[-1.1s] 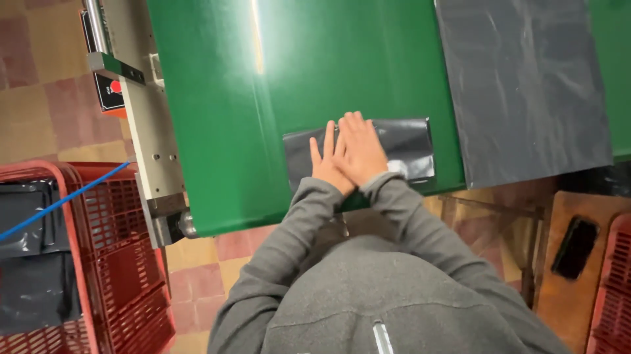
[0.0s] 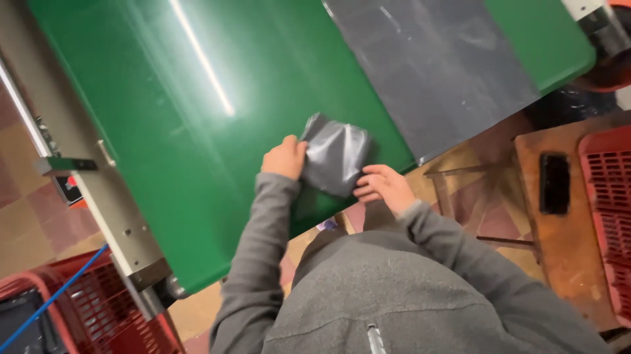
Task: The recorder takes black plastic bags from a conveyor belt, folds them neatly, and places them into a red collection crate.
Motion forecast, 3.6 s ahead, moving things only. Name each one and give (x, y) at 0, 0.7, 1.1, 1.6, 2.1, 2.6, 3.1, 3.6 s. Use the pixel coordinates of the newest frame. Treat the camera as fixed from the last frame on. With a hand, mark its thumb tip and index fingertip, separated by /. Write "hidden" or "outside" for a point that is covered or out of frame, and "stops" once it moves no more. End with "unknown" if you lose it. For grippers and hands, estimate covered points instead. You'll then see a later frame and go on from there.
black plastic bag: (335, 155) (310, 158) stops
black plastic bag: (434, 64) (394, 50) (397, 52) (388, 53) (401, 43) (417, 46) (439, 45) (446, 43)
left hand: (302, 145)/(291, 148) (407, 179)/(402, 173) (313, 62)/(313, 63) (316, 63)/(294, 57) (298, 93)/(335, 80) (381, 123)/(376, 108) (410, 59)/(412, 84) (422, 33)/(408, 31)
right hand: (374, 180)/(367, 171) (498, 139)/(489, 125) outside (377, 15)/outside (446, 42)/(442, 37) (450, 62)/(445, 56) (447, 104)/(436, 97) (464, 59)/(467, 62)

